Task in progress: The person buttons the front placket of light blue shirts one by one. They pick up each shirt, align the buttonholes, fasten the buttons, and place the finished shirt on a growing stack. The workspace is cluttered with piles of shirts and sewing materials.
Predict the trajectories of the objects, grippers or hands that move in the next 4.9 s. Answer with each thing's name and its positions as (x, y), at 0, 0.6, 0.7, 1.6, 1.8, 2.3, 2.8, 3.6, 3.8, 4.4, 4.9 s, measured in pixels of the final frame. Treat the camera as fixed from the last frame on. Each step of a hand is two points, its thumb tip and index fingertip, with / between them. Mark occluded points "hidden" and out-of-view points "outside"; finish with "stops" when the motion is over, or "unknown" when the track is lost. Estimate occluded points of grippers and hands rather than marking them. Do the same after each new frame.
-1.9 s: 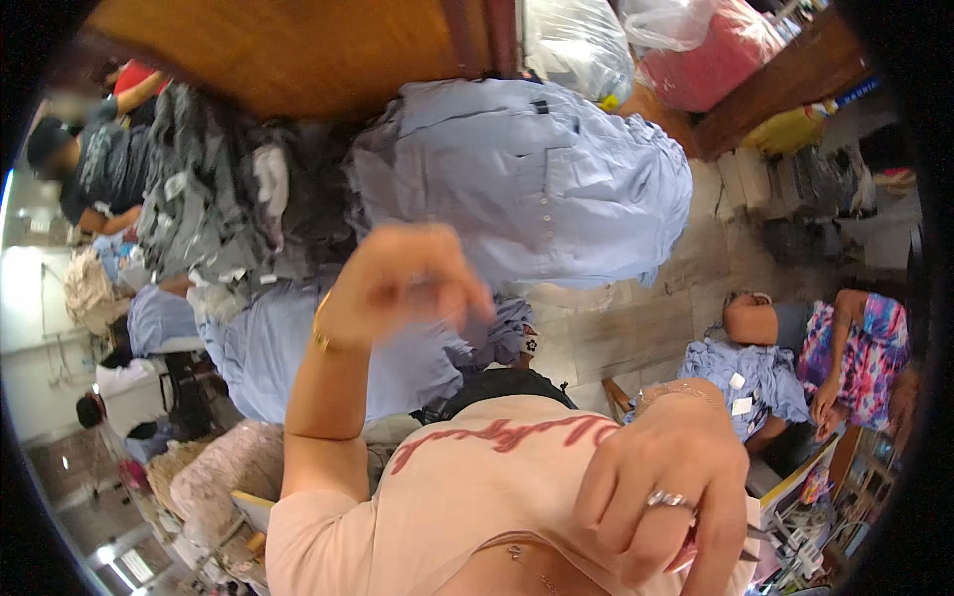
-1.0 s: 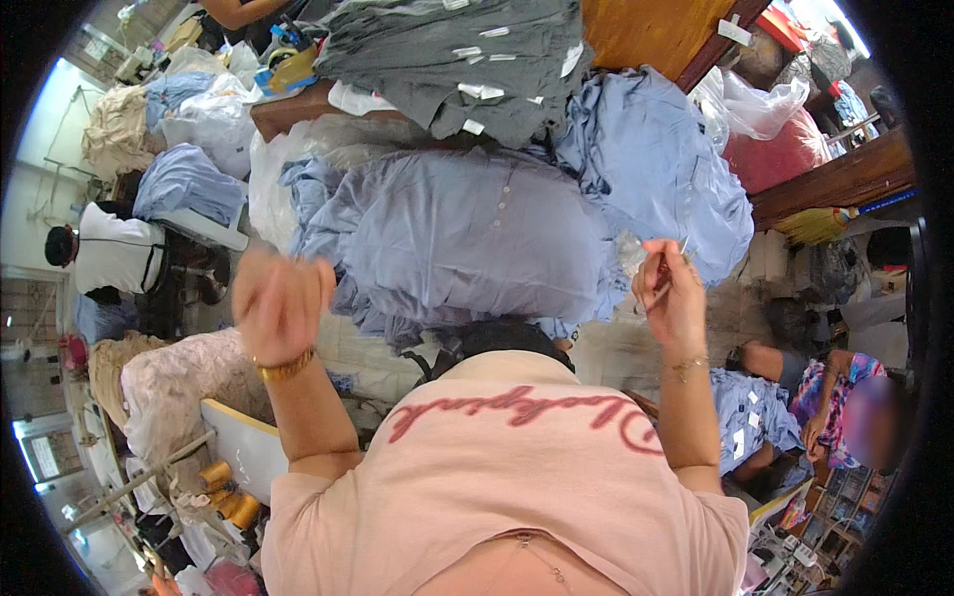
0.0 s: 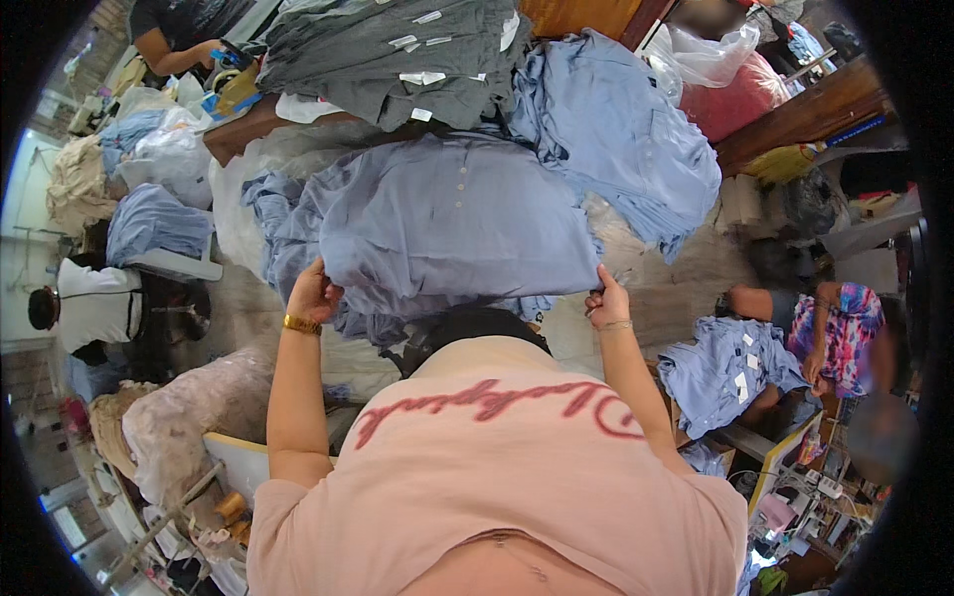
light blue buttoned shirt: (459, 221) (451, 221) (460, 217) (396, 144) (410, 164) (392, 105) (435, 235) (445, 224) (442, 227) stops
small metal thread snips: (593, 304) (641, 278) (666, 245) (855, 143) (811, 140) (706, 145) (615, 297) (493, 255) (464, 257) (469, 257) (468, 269)
left hand: (330, 255)/(344, 257) (316, 224)/(331, 220) (342, 224)/(361, 218) (80, 163)/(86, 137) (159, 115)/(166, 101) (161, 167)/(150, 150) (291, 318)/(285, 309) (436, 255)/(433, 253) (438, 258)/(434, 258) (446, 283)/(441, 280) (449, 285)/(442, 285)
right hand: (599, 267)/(601, 278) (647, 245)/(644, 255) (674, 209)/(671, 219) unknown

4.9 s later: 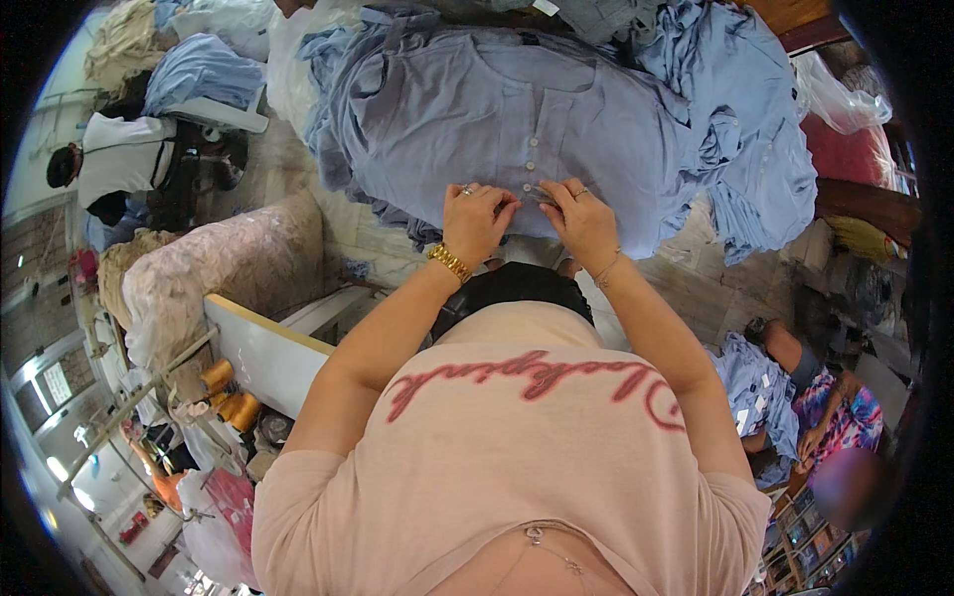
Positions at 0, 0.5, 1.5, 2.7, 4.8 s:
small metal thread snips: (546, 195) (535, 193) (537, 228) (552, 226) (573, 151)
left hand: (519, 205)/(510, 202) (517, 204)/(508, 202) (512, 193)/(521, 149) (519, 216)/(519, 209) (528, 152)/(530, 146)
right hand: (548, 206)/(550, 190) (537, 200)/(547, 191) (540, 231)/(532, 211) (539, 219)/(542, 210) (548, 149)/(556, 146)

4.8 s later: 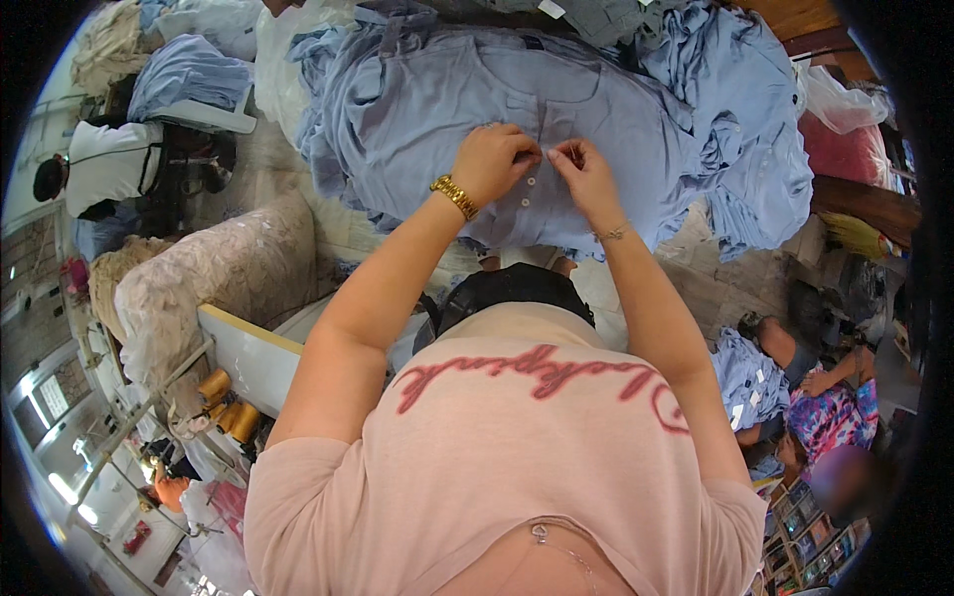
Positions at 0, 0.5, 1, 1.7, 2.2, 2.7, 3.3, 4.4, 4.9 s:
light blue buttoned shirt: (529, 134) (535, 135) (539, 135) (528, 145) (519, 148) (516, 148) (533, 142) (511, 143) (504, 152)
small metal thread snips: (575, 158) (549, 165) (549, 162) (681, 176) (649, 278) (668, 272) (588, 114) (566, 112) (581, 138)
left hand: (531, 160)/(533, 154) (534, 151)/(530, 145) (527, 140)/(524, 132) (379, 157)/(360, 135) (370, 172)/(351, 165) (340, 199)/(343, 209) (518, 90)/(518, 80) (522, 89)/(535, 79) (515, 96)/(529, 86)
right hand: (550, 156)/(557, 152) (554, 171)/(564, 170) (549, 166)/(560, 166) (683, 162)/(679, 149) (656, 256)/(654, 252) (662, 269)/(667, 261) (571, 112)/(568, 106) (543, 106)/(544, 104) (558, 126)/(560, 120)

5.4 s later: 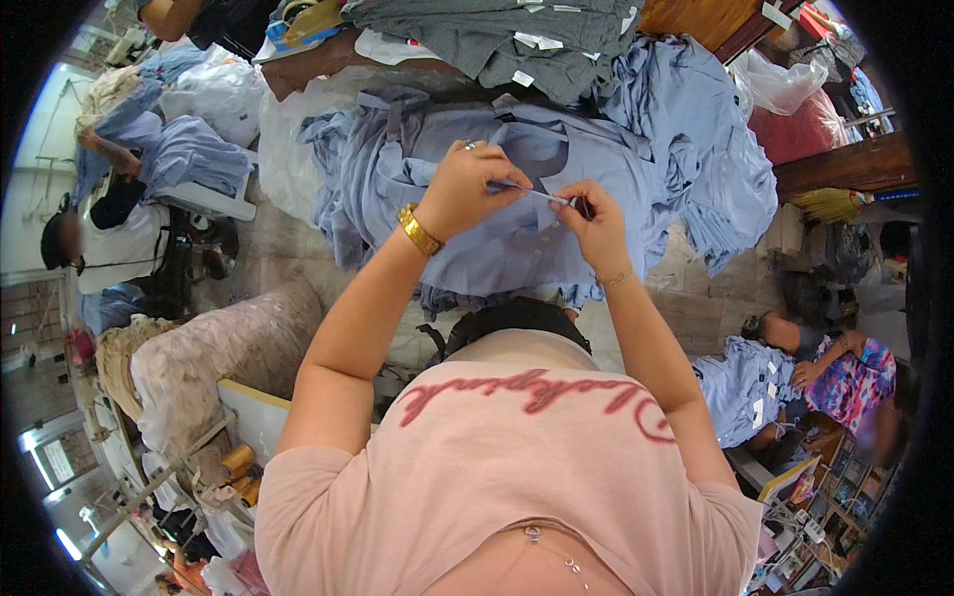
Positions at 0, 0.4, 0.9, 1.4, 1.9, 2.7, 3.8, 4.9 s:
light blue buttoned shirt: (510, 226) (531, 228) (537, 219) (533, 214) (532, 216) (535, 214) (531, 200) (568, 217)
small metal thread snips: (581, 207) (590, 256) (596, 236) (583, 235) (582, 240) (581, 245) (573, 229) (637, 274)
left hand: (517, 191)/(520, 186) (509, 234)/(514, 243) (527, 210)/(533, 211) (518, 204)/(514, 206) (521, 213)/(531, 203) (540, 237)/(537, 215) (537, 233)/(537, 220) (540, 172)/(535, 171)
right hand: (557, 207)/(563, 198) (570, 241)/(575, 241) (577, 222)/(578, 221) (565, 215)/(566, 221) (560, 222)/(561, 217) (567, 221)/(559, 226) (555, 222)/(556, 225) (620, 266)/(619, 261)

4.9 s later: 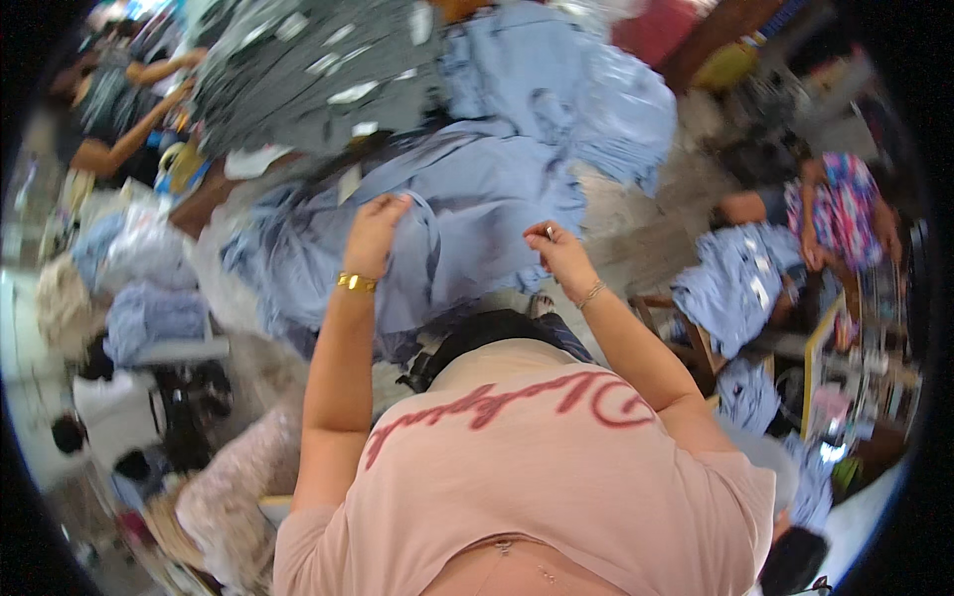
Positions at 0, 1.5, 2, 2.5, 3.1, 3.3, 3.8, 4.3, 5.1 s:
light blue buttoned shirt: (455, 223) (640, 540) (642, 591) (608, 540) (611, 539) (611, 539) stops
small metal thread snips: (549, 238) (618, 564) (600, 564) (588, 563) (600, 557) (601, 557) (614, 559) (614, 560) (603, 554)
left hand: (408, 200)/(408, 200) (660, 576)/(658, 576) outside (618, 537)/(613, 539) (616, 535)/(611, 534) (619, 541)/(614, 539) (626, 545)/(620, 542) (621, 542)/(617, 540) (630, 531)/(633, 534)
right hand: (529, 240)/(527, 236) (635, 570)/(636, 566) outside (601, 560)/(600, 558) (611, 551)/(608, 551) (611, 548)/(610, 548) (619, 550)/(623, 552) (621, 551)/(625, 549) (608, 546)/(612, 548)

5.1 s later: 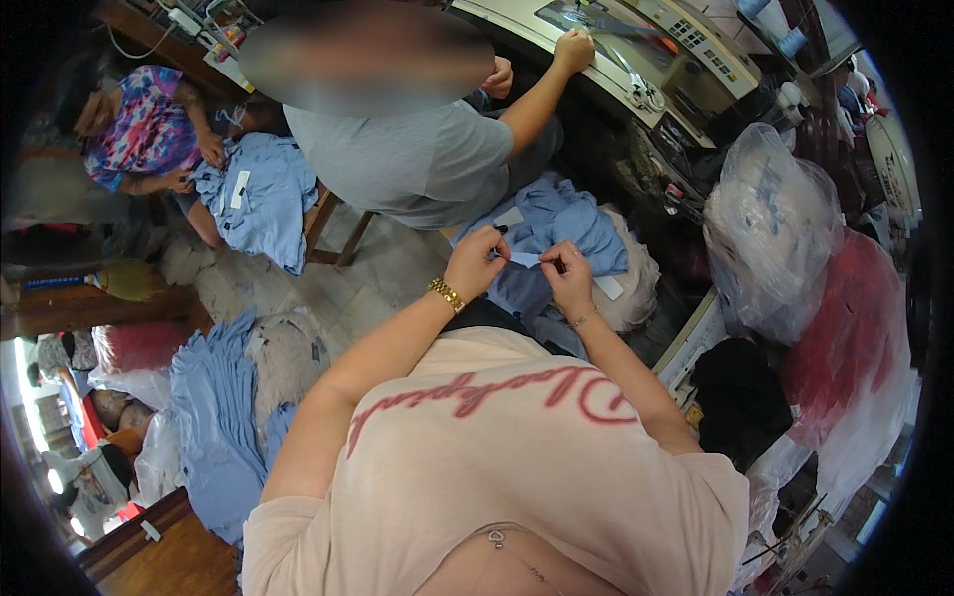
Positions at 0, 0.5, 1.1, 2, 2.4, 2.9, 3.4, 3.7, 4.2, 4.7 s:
light blue buttoned shirt: (544, 235) (538, 238) (540, 243) (549, 253) (552, 258) (543, 252) (385, 391) hidden hidden hidden
light blue buttoned shirt: hidden hidden hidden hidden hidden hidden (354, 503) (354, 503) (358, 503) (361, 522)
small metal thread snips: (559, 265) (572, 259) (583, 263) (591, 262) (604, 250) (538, 275) (391, 332) (333, 436) (300, 431) (270, 436)
left hand: (501, 261)/(503, 255) (511, 266)/(512, 258) (510, 287)/(512, 281) (504, 259)/(504, 261) (498, 256)/(503, 247) (460, 275)/(464, 265) (336, 414)/(325, 397) (358, 528)/(354, 526) (420, 582)/(426, 586) outside
right hand: (544, 265)/(545, 258) (550, 256)/(555, 253) (574, 252)/(568, 254) (568, 256)/(566, 257) (596, 245)/(585, 237) (623, 211)/(617, 197) (383, 344)/(405, 347) (315, 437)/(326, 440) (287, 443)/(289, 439) (258, 453)/(265, 450)

